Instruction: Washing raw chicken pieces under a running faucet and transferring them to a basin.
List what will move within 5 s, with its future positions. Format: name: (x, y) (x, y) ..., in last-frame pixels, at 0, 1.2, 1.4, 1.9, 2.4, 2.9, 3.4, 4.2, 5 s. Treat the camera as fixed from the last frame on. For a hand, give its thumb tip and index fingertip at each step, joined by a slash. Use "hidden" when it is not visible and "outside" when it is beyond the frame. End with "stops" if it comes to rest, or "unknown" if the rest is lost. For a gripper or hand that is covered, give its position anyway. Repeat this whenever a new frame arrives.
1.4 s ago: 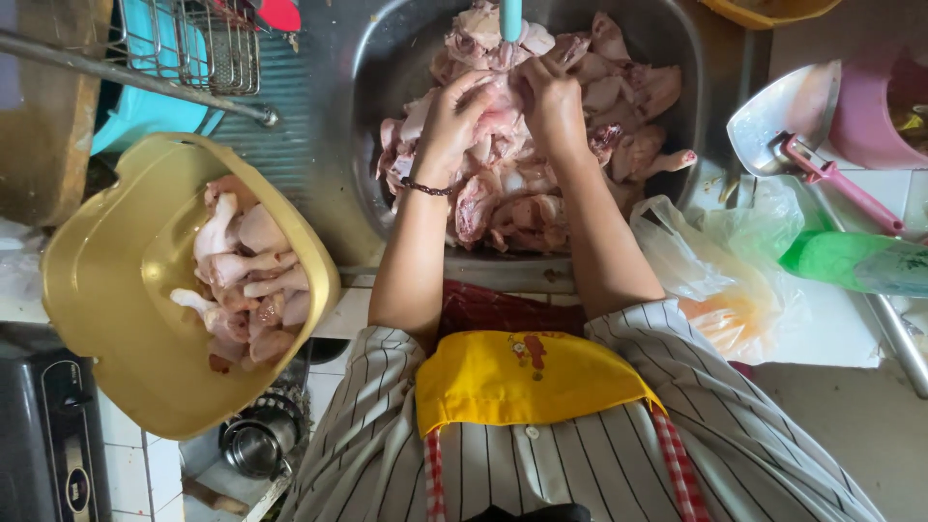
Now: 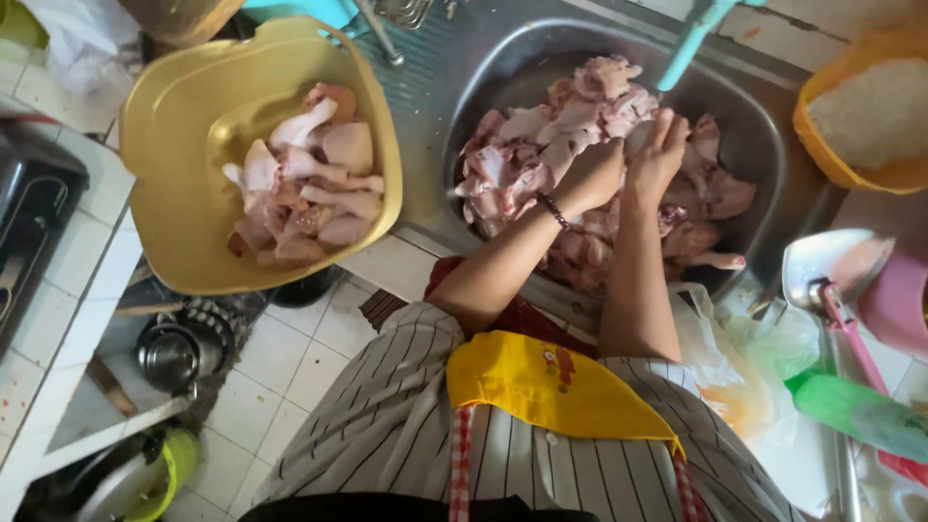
raw chicken drumstick: (635, 145) (626, 155) (631, 171) (614, 146) (646, 153) (645, 164) (651, 147) (627, 150) (640, 149)
left hand: (617, 165)/(616, 148) (624, 133)/(639, 137) (621, 128)/(630, 148) (600, 115)/(614, 115) (637, 120)/(666, 148) (642, 158)/(636, 154) (648, 159)/(638, 184) (605, 126)/(627, 130) (607, 173)/(614, 147)
right hand: (662, 106)/(652, 111) (643, 136)/(678, 111) (663, 125)/(667, 113) (640, 147)/(630, 126) (661, 123)/(672, 133) (675, 124)/(673, 122) (667, 128)/(672, 129) (631, 131)/(641, 146) (687, 129)/(660, 112)

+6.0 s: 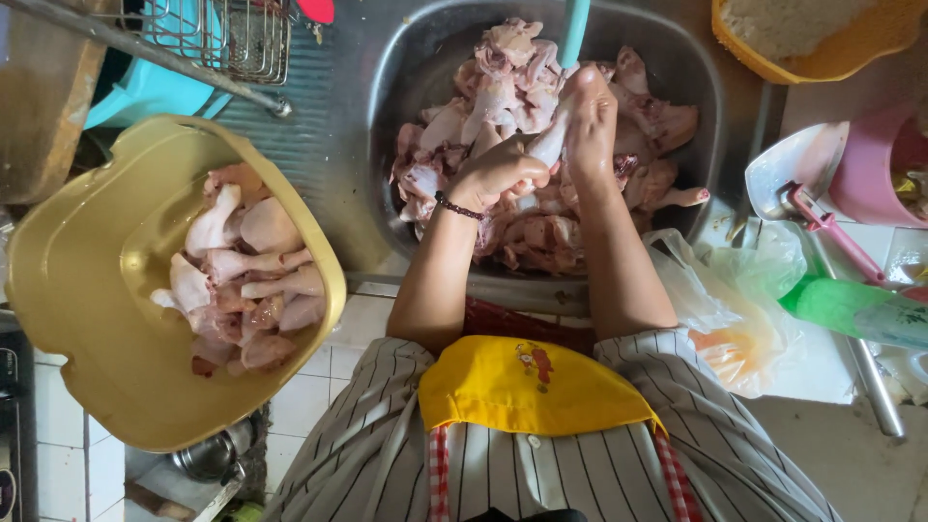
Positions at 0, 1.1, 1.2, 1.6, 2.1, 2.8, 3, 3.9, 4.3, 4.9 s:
raw chicken drumstick: (552, 138) (534, 123) (533, 112) (536, 113) (555, 119) (551, 110) (547, 117) (519, 110) (555, 110) (567, 101)
left hand: (543, 176)/(541, 178) (508, 151)/(510, 131) (505, 139)/(509, 113) (521, 134)/(515, 105) (538, 166)/(545, 133) (533, 142)/(524, 148) (530, 139)/(518, 147) (496, 96)/(519, 84) (537, 111)/(525, 104) (530, 108)/(541, 144)
right hand: (580, 79)/(570, 94) (572, 77)/(558, 82) (576, 77)/(559, 68) (548, 90)/(543, 120) (564, 82)/(571, 71) (575, 74)/(550, 102) (545, 105)/(533, 94) (517, 113)/(505, 92) (560, 82)/(554, 74) (602, 55)/(570, 68)

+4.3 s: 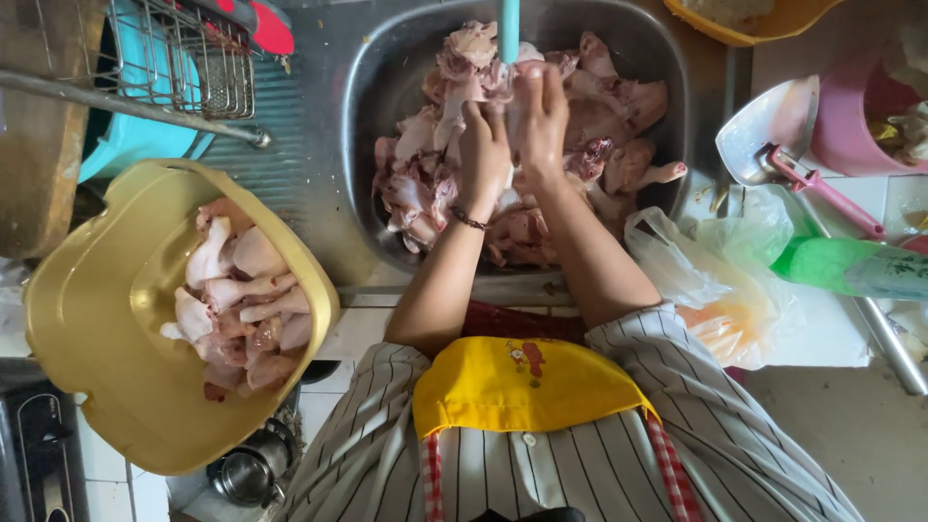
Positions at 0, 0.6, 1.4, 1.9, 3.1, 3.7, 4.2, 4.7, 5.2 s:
raw chicken drumstick: (513, 109) (516, 102) (209, 384) stops
raw chicken drumstick: hidden hidden (489, 113) (504, 111) (520, 103) (503, 110) (513, 126) (507, 144) (481, 126)
left hand: (505, 111)/(494, 106) (493, 110)/(509, 143) (458, 78)/(462, 77) (466, 70)/(515, 108) (498, 97)/(522, 96) (473, 89)/(514, 107) (494, 96)/(474, 92) (508, 105)/(520, 133) (458, 87)/(490, 86)
right hand: (520, 81)/(515, 73) (558, 49)/(530, 65) (510, 70)/(506, 78) (497, 78)/(493, 80) (550, 54)/(544, 91) (521, 72)/(499, 65) (515, 81)/(515, 95) (509, 73)/(507, 98) (502, 93)/(509, 88)

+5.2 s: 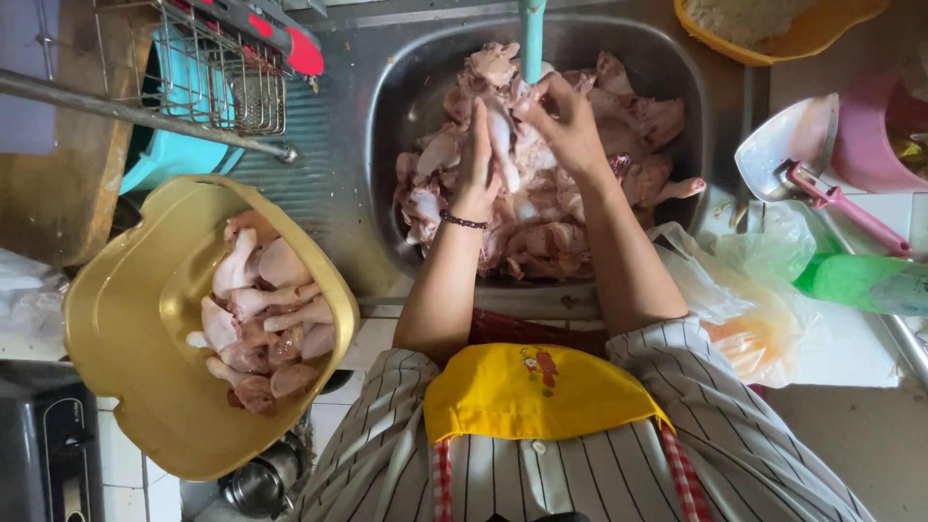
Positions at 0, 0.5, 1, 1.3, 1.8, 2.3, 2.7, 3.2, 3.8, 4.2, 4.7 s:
raw chicken drumstick: (500, 141) (492, 137) (505, 142) (532, 141) (523, 159) (535, 156) (543, 160) (519, 152) (520, 168) (535, 164) (528, 155)
left hand: (478, 104)/(509, 102) (475, 105)/(494, 91) (474, 107)/(518, 127) (514, 114)/(543, 106) (534, 143)/(524, 135) (549, 152)/(532, 143) (531, 132)/(532, 129) (501, 121)/(526, 132) (503, 127)/(511, 114) (535, 133)/(521, 120) (500, 126)/(522, 116)
right hand: (522, 109)/(528, 105) (496, 120)/(502, 108) (523, 101)/(527, 95) (546, 86)/(531, 106) (535, 96)/(539, 119) (545, 96)/(546, 121) (555, 99)/(554, 128) (539, 101)/(524, 112) (507, 116)/(512, 108) (557, 89)/(551, 126) (544, 95)/(534, 111)

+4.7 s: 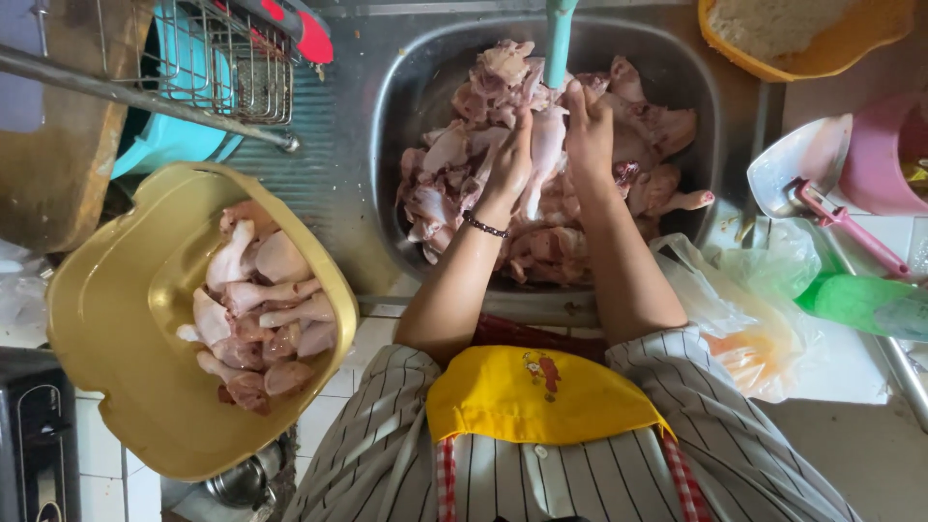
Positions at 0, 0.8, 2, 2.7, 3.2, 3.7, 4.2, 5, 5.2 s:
raw chicken drumstick: (545, 149) (529, 143) (545, 118) (556, 115) (561, 138) (548, 131) (476, 144) (224, 307) (224, 307)
left hand: (519, 118)/(540, 108) (495, 108)/(514, 103) (496, 97)/(552, 109) (543, 129)/(546, 137) (560, 178)/(565, 178) (543, 161)/(550, 159) (477, 166)/(464, 160) (298, 205)/(210, 189) (337, 179)/(262, 154)
right hand: (567, 89)/(554, 105) (549, 101)/(548, 99) (585, 79)/(568, 78) (547, 95)/(554, 84) (587, 73)/(575, 116) (571, 86)/(554, 75) (622, 70)/(618, 91) (434, 223)/(433, 176) (418, 231)/(407, 193)

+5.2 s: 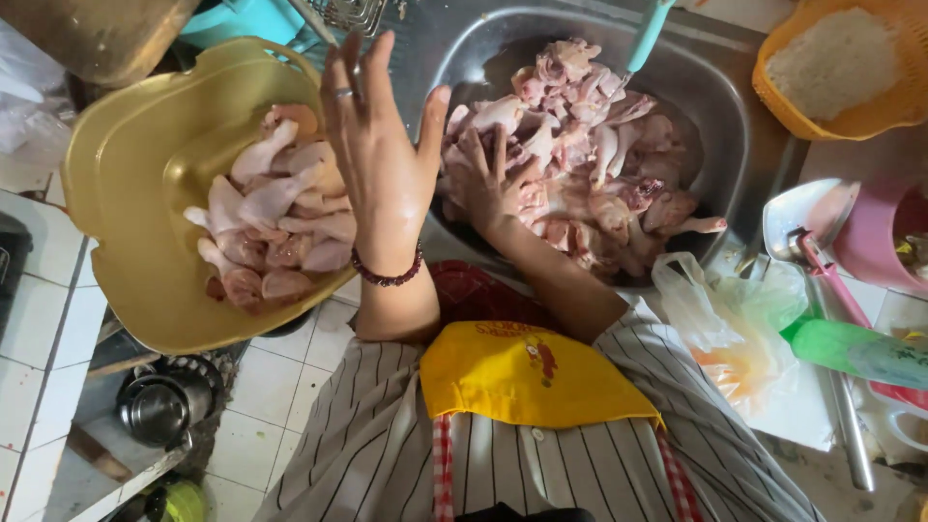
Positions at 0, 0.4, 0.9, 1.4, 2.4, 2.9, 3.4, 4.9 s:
raw chicken drumstick: hidden hidden hidden (615, 70) (602, 86) (607, 119) (623, 107) (642, 94)
left hand: (443, 90)/(388, 37) (426, 123)/(386, 82) (432, 126)/(398, 78) (554, 72)/(551, 60) (587, 98)/(588, 74) (612, 101)/(606, 92) (615, 107)/(615, 107) (655, 129)/(644, 111)
right hand: (447, 193)/(446, 152) (551, 133)/(547, 103) (480, 185)/(480, 176) (606, 74)/(609, 71) (593, 88)/(593, 90) (646, 94)/(626, 105) (647, 80)/(605, 118) (669, 85)/(642, 89)

